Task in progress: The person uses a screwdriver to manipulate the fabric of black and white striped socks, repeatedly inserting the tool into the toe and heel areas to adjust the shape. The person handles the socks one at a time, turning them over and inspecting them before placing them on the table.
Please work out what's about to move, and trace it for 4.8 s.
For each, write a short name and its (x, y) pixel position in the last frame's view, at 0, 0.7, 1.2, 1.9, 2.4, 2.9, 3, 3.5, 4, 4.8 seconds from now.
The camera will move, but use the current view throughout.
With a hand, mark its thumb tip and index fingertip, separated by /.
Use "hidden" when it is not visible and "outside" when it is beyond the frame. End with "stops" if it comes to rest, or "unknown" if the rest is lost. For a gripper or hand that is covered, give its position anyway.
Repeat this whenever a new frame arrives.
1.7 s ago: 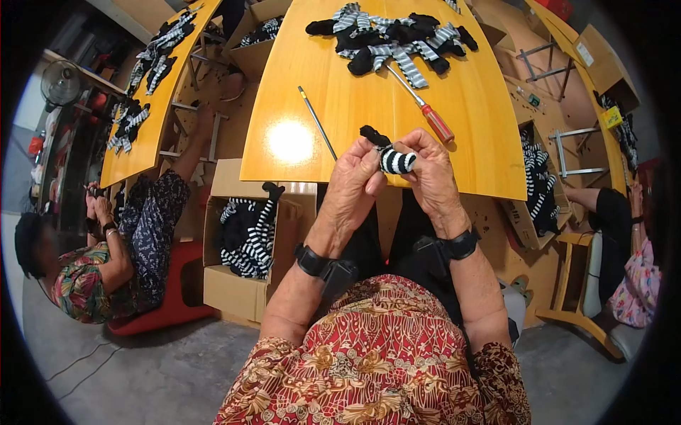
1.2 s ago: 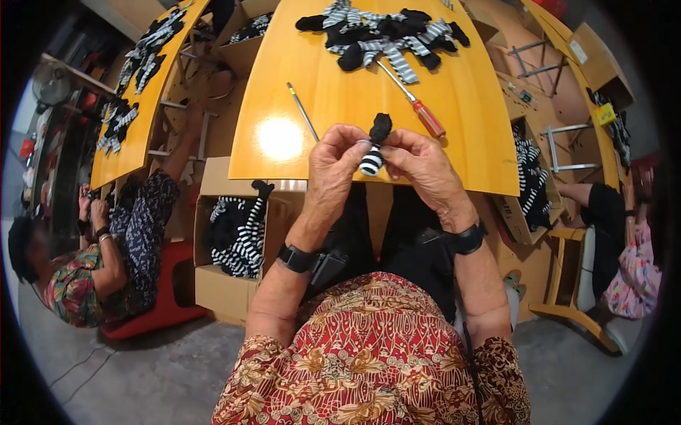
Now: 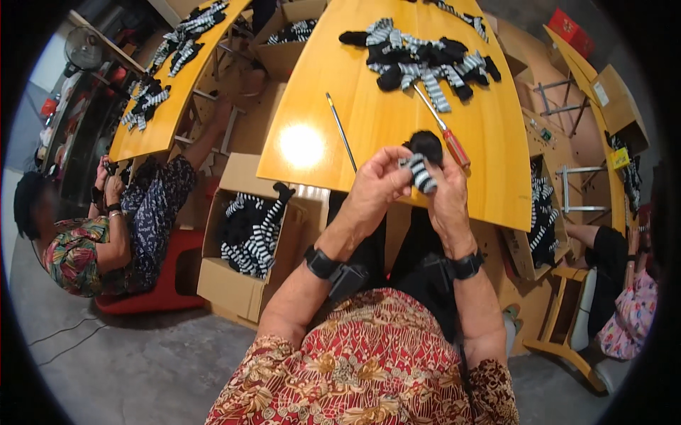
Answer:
black and white striped sock: (421, 166) (414, 150) (409, 160) (415, 156) (400, 162) (404, 160) (408, 164) (409, 154) (402, 160) (397, 175)
left hand: (407, 162)/(407, 156) (400, 152)/(393, 149) (401, 154)/(397, 153) (403, 153)/(400, 146) (395, 151)/(389, 152) (391, 156)/(391, 148) (394, 160)/(393, 152) (394, 143)/(399, 137) (385, 146)/(392, 151) (396, 149)/(393, 151)
right hand: (427, 154)/(421, 148) (422, 152)/(424, 150) (417, 156)/(415, 155) (422, 140)/(420, 143) (413, 151)/(414, 158) (409, 149)/(409, 153) (411, 148)/(410, 151) (417, 155)/(422, 160) (414, 154)/(417, 161) (410, 163)/(412, 154)

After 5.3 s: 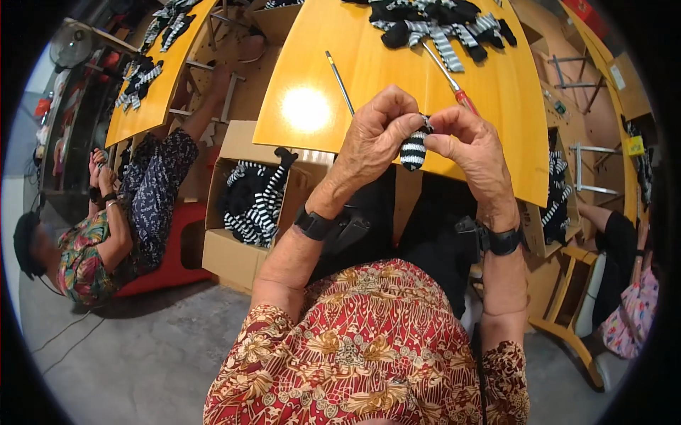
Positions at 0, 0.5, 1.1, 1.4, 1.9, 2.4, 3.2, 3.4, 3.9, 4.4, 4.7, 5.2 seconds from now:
black and white striped sock: (414, 145) (429, 121) (437, 134) (430, 125) (431, 135) (427, 136) (407, 138) (408, 142) (405, 147) (407, 135) (412, 143) (410, 153)
left hand: (421, 118)/(414, 116) (413, 112)/(418, 108) (424, 132)/(418, 120) (420, 114)/(412, 108) (422, 122)/(423, 113) (421, 125)/(427, 118) (394, 120)/(398, 109) (397, 122)/(400, 110) (399, 121)/(399, 112) (398, 119)/(398, 106) (402, 124)/(402, 111) (414, 132)/(414, 123)
right hand: (429, 138)/(432, 127) (439, 121)/(443, 124) (439, 118)/(440, 125) (444, 111)/(443, 120) (440, 107)/(439, 117) (431, 109)/(432, 116) (429, 125)/(423, 118) (429, 129)/(423, 121) (426, 132)/(428, 129) (433, 135)/(427, 131) (433, 136)/(427, 127) (430, 148)/(435, 144)

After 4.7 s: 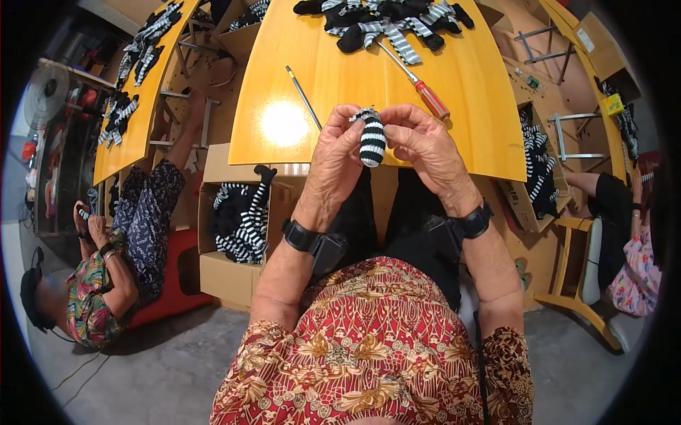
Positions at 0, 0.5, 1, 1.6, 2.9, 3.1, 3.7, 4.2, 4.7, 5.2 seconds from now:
black and white striped sock: (371, 138) (370, 148) (383, 139) (371, 144) (384, 157) (384, 159) (391, 141) (396, 144) (389, 122) (394, 121)
left hand: (359, 122)/(358, 110) (371, 128)/(370, 120) (367, 127)/(363, 123) (366, 117)/(359, 113) (380, 126)/(380, 107) (382, 131)/(380, 110) (380, 117)/(375, 100) (377, 149)/(380, 108) (373, 134)/(376, 105) (384, 138)/(385, 118)
right hand: (391, 128)/(384, 121) (388, 139)/(393, 135) (369, 89)/(353, 21) (390, 127)/(382, 125) (404, 141)/(400, 137) (406, 144)/(404, 136) (401, 118)/(403, 116) (385, 136)/(386, 134) (386, 134)/(396, 118) (388, 123)/(402, 115)

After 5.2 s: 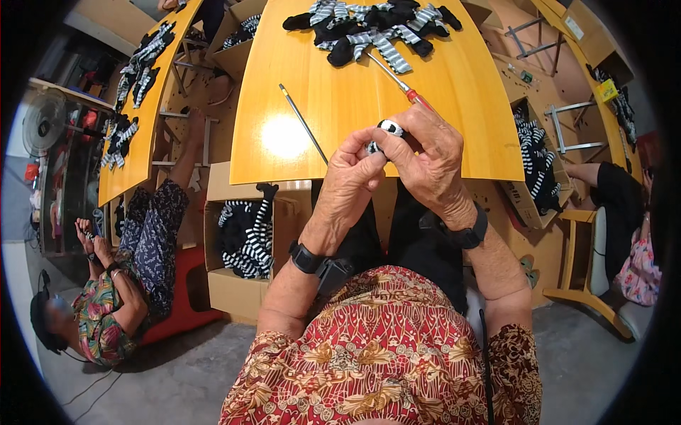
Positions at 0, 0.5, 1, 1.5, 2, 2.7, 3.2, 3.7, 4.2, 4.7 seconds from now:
black and white striped sock: (385, 134) (402, 120) (353, 122) (338, 124) (342, 135) (347, 140) (345, 143) (347, 145) (374, 147) (363, 135)
red-handled screwdriver: (403, 86) (403, 86) (412, 86) (426, 141) (468, 182) (481, 175) (474, 194) (467, 204) (434, 189) (405, 114)
left hand: (377, 151)/(377, 131) (381, 154)/(364, 111) (363, 126)/(371, 119) (348, 133)/(343, 120) (350, 145)/(346, 133) (354, 155)/(357, 144) (348, 151)/(345, 135) (352, 155)/(347, 138) (371, 156)/(372, 146) (348, 131)/(366, 118)
right hand: (379, 137)/(393, 128) (394, 123)/(405, 110) (413, 100)/(416, 83) (455, 166)/(447, 139) (502, 212)/(495, 182) (502, 218)/(507, 187) (511, 232)/(498, 207) (507, 239)/(493, 216) (469, 220)/(455, 203) (395, 162)/(411, 137)

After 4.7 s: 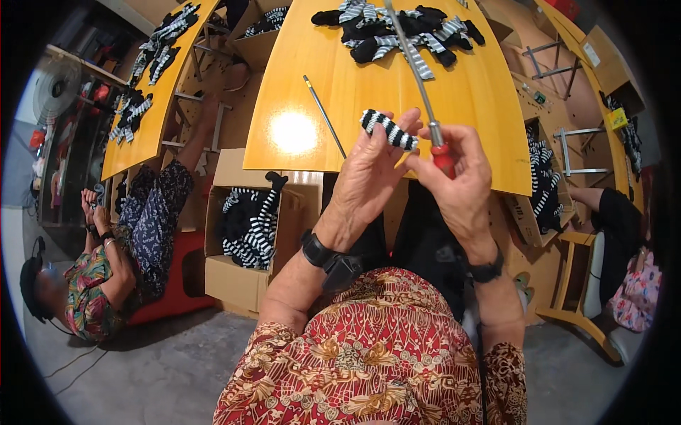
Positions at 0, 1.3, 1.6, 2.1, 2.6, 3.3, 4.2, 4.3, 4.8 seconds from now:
black and white striped sock: (388, 130) (363, 121) (359, 106) (357, 103) (366, 91) (346, 92) (351, 80) (354, 77) (375, 105)
red-handled screwdriver: (431, 115) (423, 198) (415, 197) (409, 192) (413, 182) (402, 182) (406, 173) (405, 174) (430, 177)
left hand: (375, 124)/(392, 114) (338, 96)/(354, 88) (327, 82)/(354, 68) (325, 78)/(350, 64) (359, 79)/(396, 74) (325, 70)/(355, 59) (338, 76)/(367, 60) (347, 78)/(375, 59) (397, 124)/(402, 127)
right hand: (417, 159)/(434, 137) (442, 235)/(436, 206) (428, 234)/(425, 204) (422, 227)/(419, 196) (419, 219)/(417, 188) (420, 221)/(417, 187) (414, 214)/(408, 182) (414, 215)/(409, 182) (444, 214)/(430, 185)

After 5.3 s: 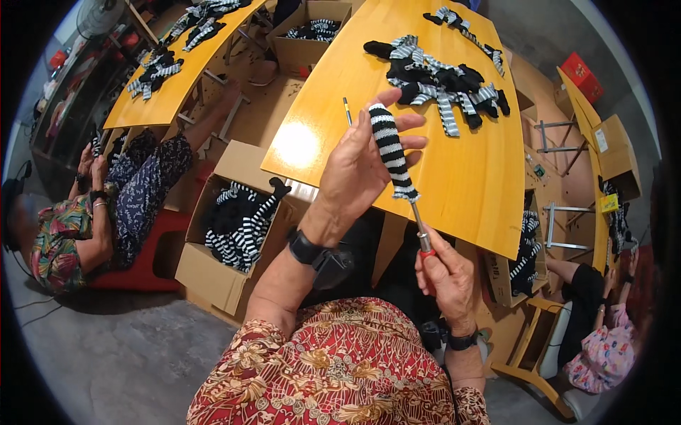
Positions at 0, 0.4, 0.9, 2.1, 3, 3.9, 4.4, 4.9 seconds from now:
black and white striped sock: (390, 151) (388, 150) (397, 157) (390, 150) (400, 158) (378, 139) (379, 148) (383, 151)
red-handled screwdriver: (419, 223) (420, 221) (417, 214) (407, 207) (407, 217) (392, 205) (397, 208) (401, 208)
left hand: (369, 115)/(393, 101) (364, 107)/(385, 96) (390, 124)/(400, 111) (353, 107)/(387, 96) (386, 110)/(415, 102) (343, 102)/(384, 90) (364, 108)/(404, 110) (358, 107)/(395, 103)
right hand: (426, 263)/(423, 229) (431, 261)/(433, 231) (422, 253)/(425, 221) (405, 240)/(410, 215) (408, 252)/(412, 225) (392, 242)/(397, 214) (405, 243)/(405, 214) (411, 245)/(414, 214)

